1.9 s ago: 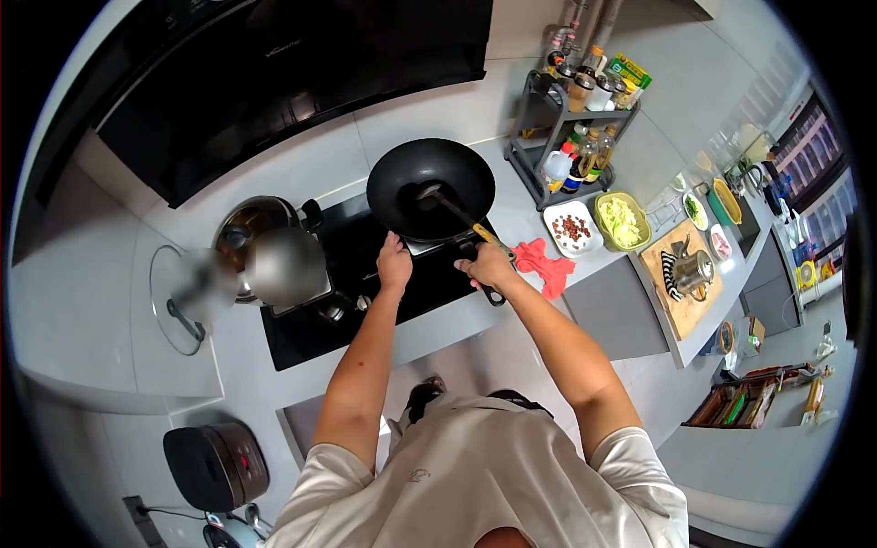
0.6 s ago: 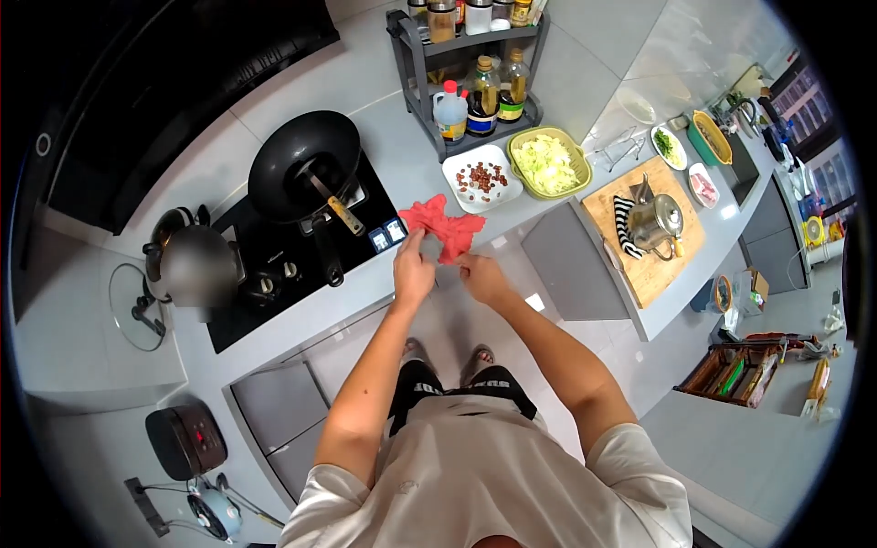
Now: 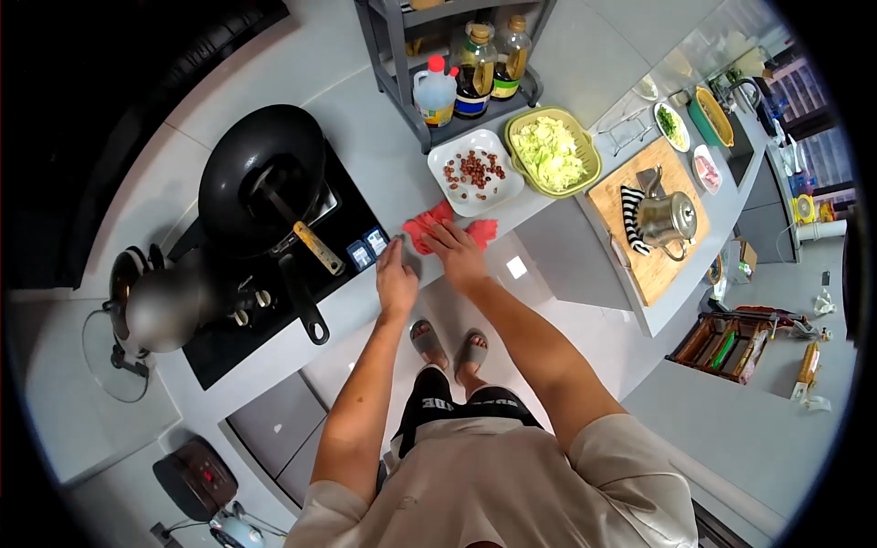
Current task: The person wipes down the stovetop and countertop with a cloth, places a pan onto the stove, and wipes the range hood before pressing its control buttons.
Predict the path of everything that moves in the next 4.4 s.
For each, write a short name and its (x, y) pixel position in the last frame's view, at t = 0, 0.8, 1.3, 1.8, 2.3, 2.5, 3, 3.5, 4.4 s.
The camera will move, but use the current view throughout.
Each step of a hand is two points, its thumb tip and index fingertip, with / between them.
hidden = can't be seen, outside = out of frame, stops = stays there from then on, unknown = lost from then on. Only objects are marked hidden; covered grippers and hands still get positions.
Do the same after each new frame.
white square plate of peanuts: (474, 173) (473, 171) (426, 193) (374, 276) (274, 415) (248, 434) (200, 415) (184, 394) (183, 392)
left hand: (401, 265)/(398, 238) (448, 207)/(443, 200) (402, 236)/(398, 227) (362, 324)/(360, 312) (286, 445)/(284, 437) (265, 462)/(262, 455) (220, 443)/(215, 437) (209, 425)/(204, 421) (302, 384)/(298, 363)
right hand: (439, 252)/(424, 235) (497, 190)/(501, 189) (451, 211)/(457, 206) (405, 295)/(406, 280) (300, 408)/(302, 403) (267, 424)/(271, 422) (213, 409)/(215, 407) (199, 396)/(200, 393) (348, 382)/(348, 375)

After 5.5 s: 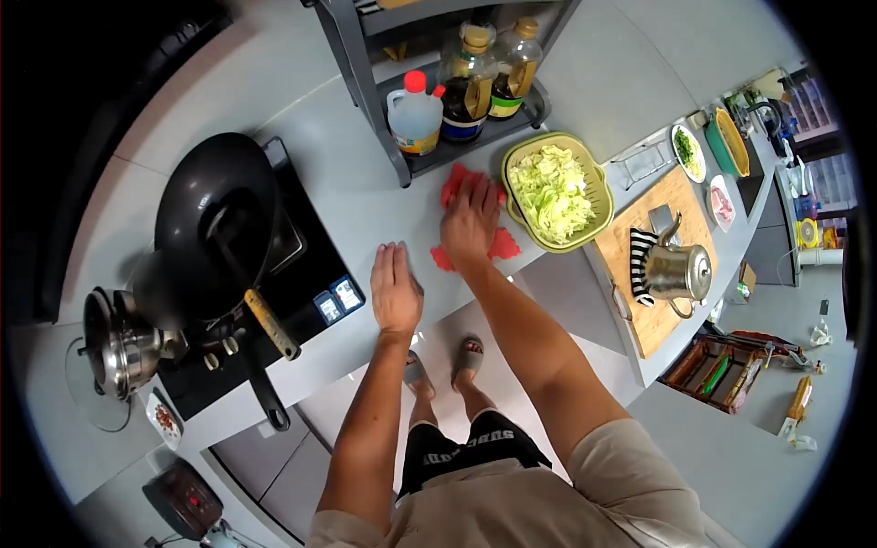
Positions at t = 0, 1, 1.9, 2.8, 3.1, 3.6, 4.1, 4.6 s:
red cleaning cloth: (474, 219) (460, 264) (503, 285) (469, 262) (531, 226) (559, 181) (557, 162) (562, 167)
green basket of chopped cabbage: (555, 192) (555, 192) (506, 195) (362, 223) stops
left hand: (402, 273)/(400, 246) (416, 278)/(419, 253) (472, 249)/(464, 242) (360, 286)/(340, 277) (380, 296)/(366, 290) (493, 222)/(496, 203) stops
right hand: (455, 198)/(470, 176) (457, 282)/(454, 254) (559, 225)/(562, 212) (452, 276)/(445, 261) (516, 234)/(513, 214) (536, 179)/(546, 159) (529, 161)/(542, 134) (530, 170)/(544, 142)

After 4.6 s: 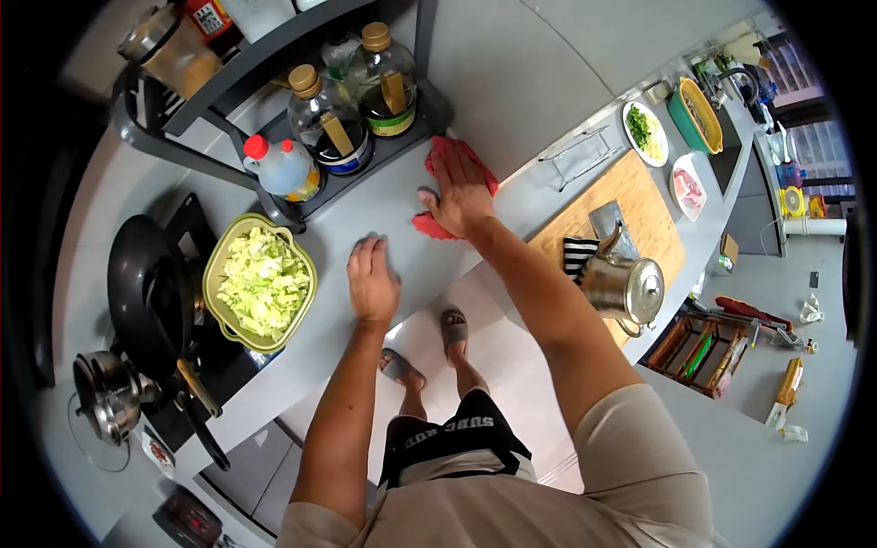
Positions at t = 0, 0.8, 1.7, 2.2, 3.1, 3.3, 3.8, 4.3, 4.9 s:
red cleaning cloth: (458, 185) (456, 250) (374, 229) (392, 281) (436, 317) (471, 292) (392, 342) (329, 304) (332, 278)
green basket of chopped cabbage: (259, 282) (259, 282) (259, 282) (258, 281) (360, 258) (402, 225) (420, 201) stops
left hand: (383, 264)/(383, 240) (359, 289)/(355, 263) (335, 324)/(331, 299) (279, 343)/(276, 335) (352, 319)/(332, 305) (390, 281)/(371, 265) (335, 326)/(337, 316) (293, 364)/(283, 348) (295, 363)/(289, 349)
right hand: (422, 194)/(438, 156) (431, 281)/(431, 240) (353, 258)/(344, 230) (396, 303)/(373, 293) (423, 271)/(432, 259) (474, 243)/(470, 240) (394, 316)/(384, 304) (328, 303)/(335, 267) (346, 277)/(337, 252)

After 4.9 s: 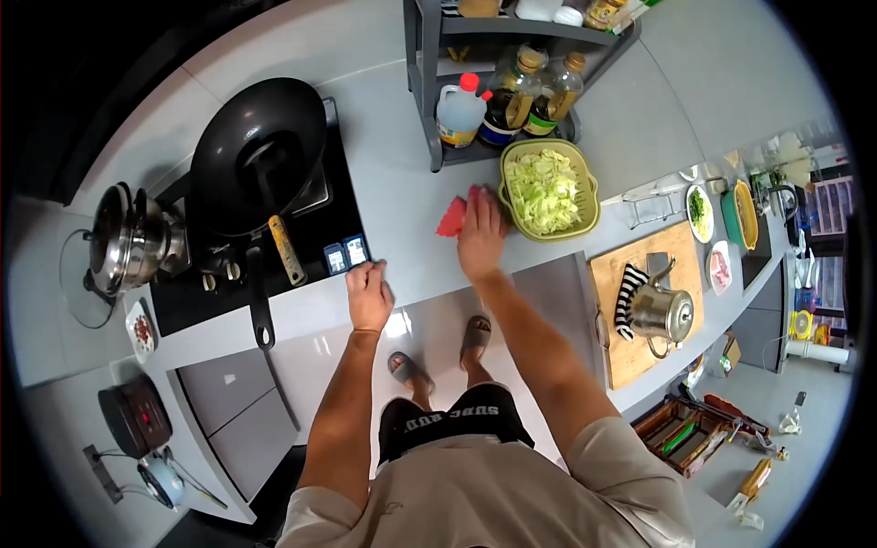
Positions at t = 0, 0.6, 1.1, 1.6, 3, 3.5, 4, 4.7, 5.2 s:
red cleaning cloth: (463, 215) (455, 234) (398, 289) (325, 362) (113, 316) (143, 70) outside outside hidden
left hand: (379, 281)/(383, 264) (372, 287)/(380, 269) (364, 317)/(372, 299) (300, 358)/(303, 347) (86, 303)/(94, 280) (84, 165)/(83, 146) (100, 103)/(86, 77) (96, 111)/(79, 87) (84, 121)/(63, 104)
right hand: (469, 221)/(474, 197) (456, 235)/(462, 218) (406, 292)/(395, 282) (332, 337)/(321, 333) (112, 304)/(104, 282) (147, 57)/(163, 23) (164, 6)/outside (143, 4)/outside unknown

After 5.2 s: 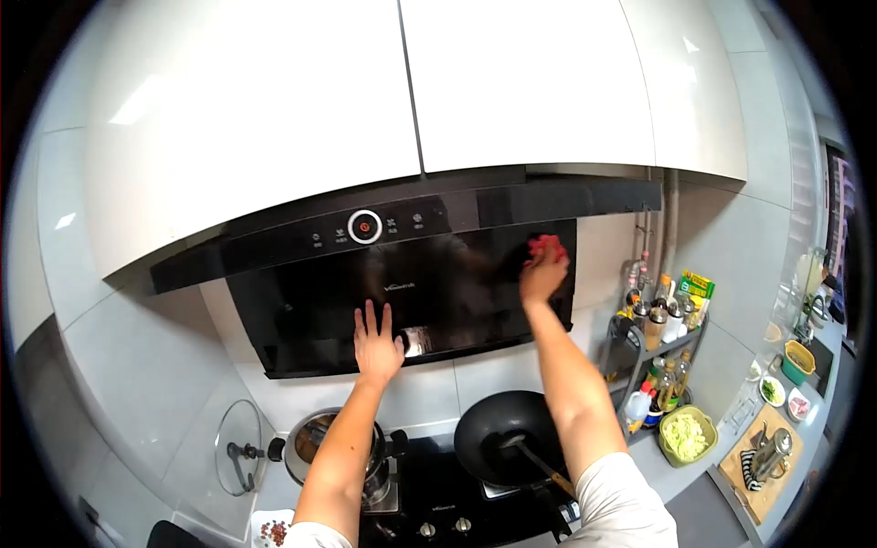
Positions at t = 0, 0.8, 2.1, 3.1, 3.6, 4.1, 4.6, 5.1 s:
red cleaning cloth: (545, 251) (382, 299) (345, 340) (296, 364) (401, 345) (345, 333) (301, 323) (257, 321)
left hand: (397, 339)/(386, 305) (340, 354)/(321, 321) (333, 343)/(313, 303) (311, 369)/(286, 320) (322, 372)/(308, 336) (311, 367)/(297, 332) (298, 365)/(282, 333) (284, 375)/(267, 345)
right hand: (540, 249)/(544, 241) (392, 305)/(375, 287) (387, 350)/(365, 314) (350, 356)/(338, 315) (426, 334)/(441, 315) (370, 343)/(354, 327) (333, 336)/(314, 321) (291, 331)/(272, 318)

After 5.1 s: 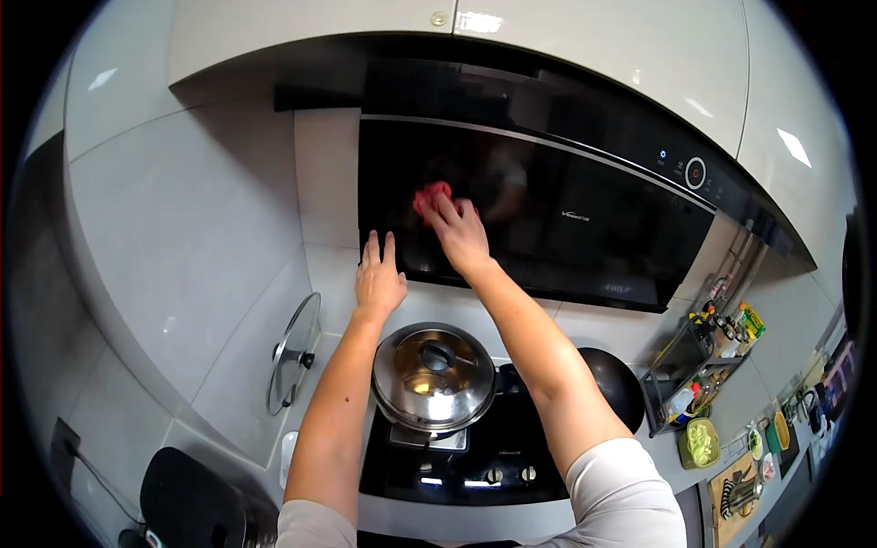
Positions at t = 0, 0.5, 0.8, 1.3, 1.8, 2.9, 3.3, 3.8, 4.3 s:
red cleaning cloth: (432, 200) (387, 180) (420, 250) (444, 268) (561, 290) (681, 349) (665, 445) (646, 473) (646, 473)
left hand: (398, 274)/(387, 232) (377, 270)/(361, 233) (366, 292)/(350, 254) (420, 294)/(419, 253) (523, 317)/(527, 277) (660, 365)/(667, 333) (687, 422)/(694, 394) (661, 422)/(663, 390) (629, 319)/(637, 262)
right hand: (443, 225)/(426, 201) (398, 208)/(379, 188) (425, 271)/(409, 253) (461, 291)/(459, 281) (573, 306)/(575, 299) (690, 348)/(697, 339) (676, 436)/(682, 426) (671, 421)/(671, 410) (713, 320)/(723, 305)

